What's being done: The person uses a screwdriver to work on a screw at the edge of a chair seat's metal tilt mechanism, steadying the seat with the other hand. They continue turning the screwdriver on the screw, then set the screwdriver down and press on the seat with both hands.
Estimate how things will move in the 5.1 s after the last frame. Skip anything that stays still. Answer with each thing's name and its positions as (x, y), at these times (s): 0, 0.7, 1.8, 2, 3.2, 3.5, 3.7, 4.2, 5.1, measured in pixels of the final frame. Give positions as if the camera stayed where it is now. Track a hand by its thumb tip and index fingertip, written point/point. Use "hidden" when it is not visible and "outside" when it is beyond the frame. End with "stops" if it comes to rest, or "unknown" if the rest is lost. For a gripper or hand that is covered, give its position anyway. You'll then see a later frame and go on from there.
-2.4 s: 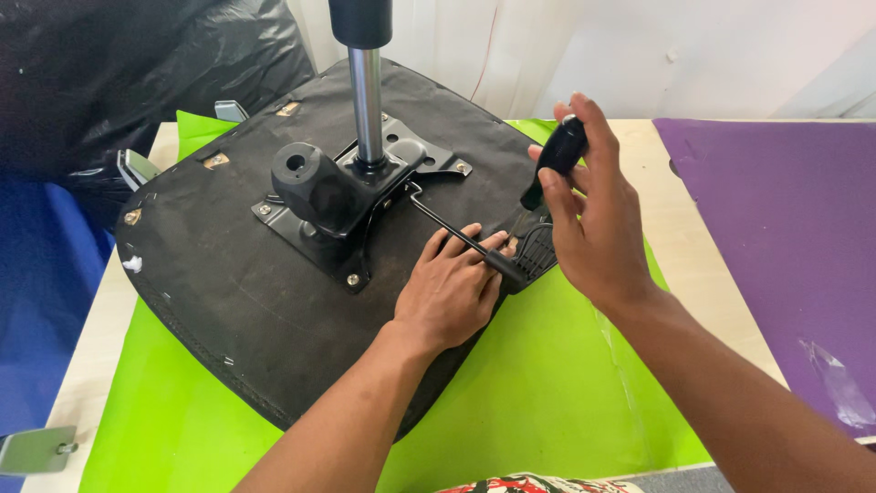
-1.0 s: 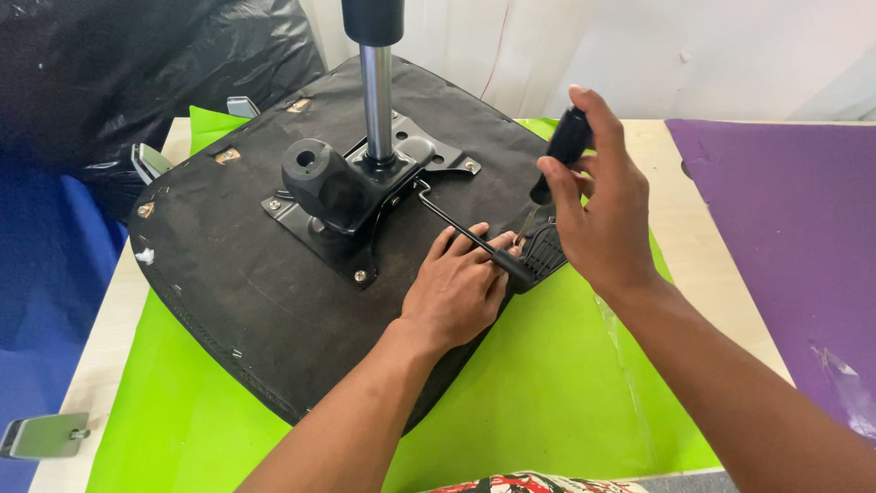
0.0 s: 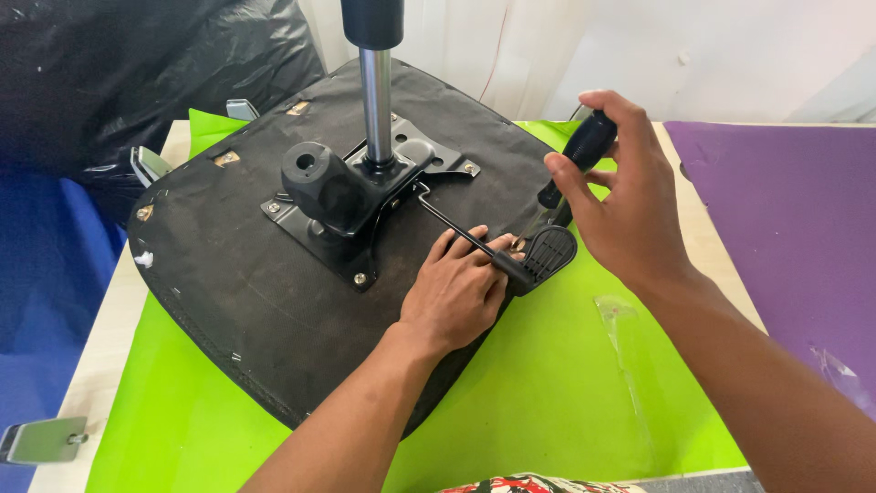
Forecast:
black-handled screwdriver: (572, 162) (553, 169) (544, 166) (549, 165) (560, 159) (571, 163) (573, 161) (562, 161) (572, 164)
right hand: (551, 160)/(584, 91) (533, 171)/(560, 103) (553, 140)/(548, 97) (547, 157)/(557, 106) (558, 172)/(590, 85) (552, 165)/(592, 95) (574, 160)/(604, 82) (563, 167)/(580, 94) (557, 162)/(597, 97)

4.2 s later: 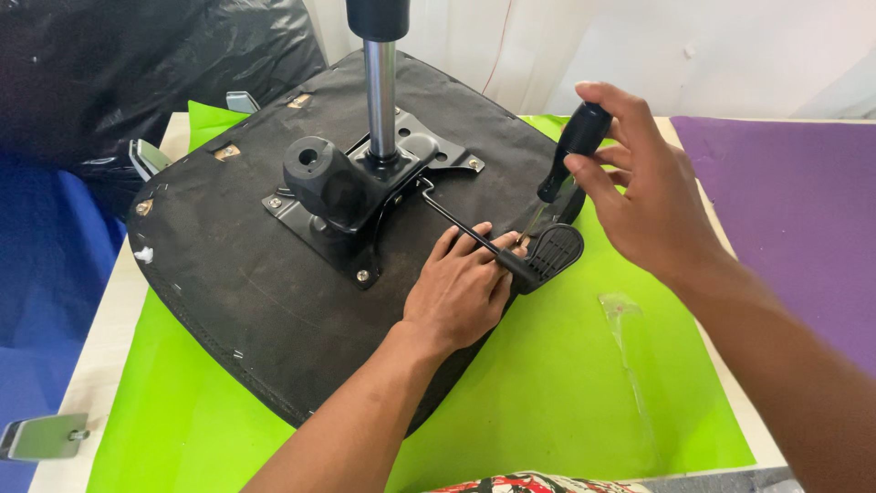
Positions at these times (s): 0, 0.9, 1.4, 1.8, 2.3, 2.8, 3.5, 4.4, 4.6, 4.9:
right hand: (569, 162)/(588, 87) (563, 157)/(605, 91) (565, 145)/(582, 81) (556, 151)/(588, 83) (563, 156)/(594, 78) (574, 153)/(603, 75) (547, 153)/(584, 76) (556, 156)/(597, 69) (543, 168)/(589, 88) (549, 166)/(574, 77)

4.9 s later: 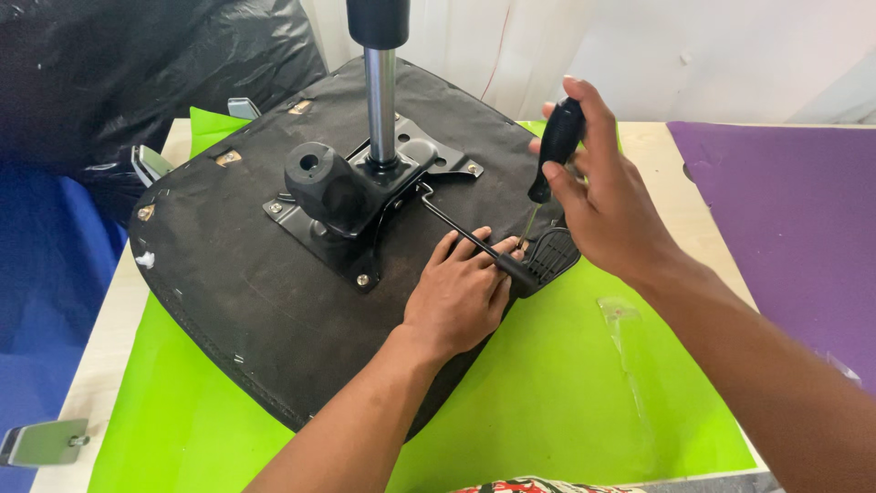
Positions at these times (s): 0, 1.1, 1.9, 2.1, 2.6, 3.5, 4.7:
black-handled screwdriver: (552, 157) (575, 161) (563, 159) (561, 155) (576, 160) (575, 167) (594, 148)
right hand: (547, 170)/(570, 84) (553, 177)/(603, 105) (550, 173)/(610, 81) (558, 178)/(587, 91) (564, 175)/(624, 89) (554, 175)/(607, 100) (580, 146)/(652, 90)

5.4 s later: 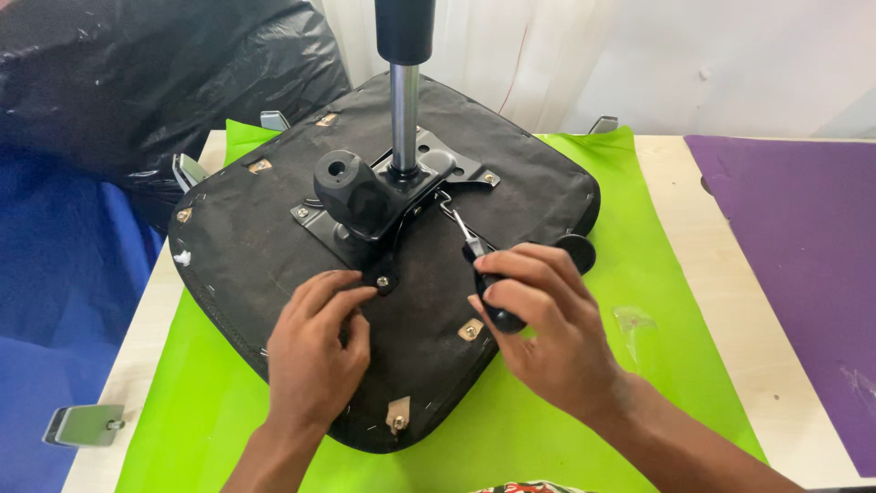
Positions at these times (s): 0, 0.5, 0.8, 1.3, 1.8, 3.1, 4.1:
black-handled screwdriver: (479, 268) (451, 310) (463, 263) (470, 254) stops
black office chair seat with tilt mechanism and post: (379, 244) (379, 244) (379, 244) (379, 244) (388, 245) (469, 248) (469, 253)
left hand: (355, 313)/(368, 293) (303, 279)/(282, 254) (275, 253)/(237, 228) (244, 226)/(179, 198) (251, 246)/(206, 214) (363, 316)/(327, 289) (430, 297)/(402, 243)
right hand: (470, 305)/(495, 288) (460, 380)/(433, 378) (480, 327)/(448, 313) (489, 343)/(493, 307) (491, 341)/(517, 292) (593, 251)/(603, 217) (508, 307)/(519, 261)

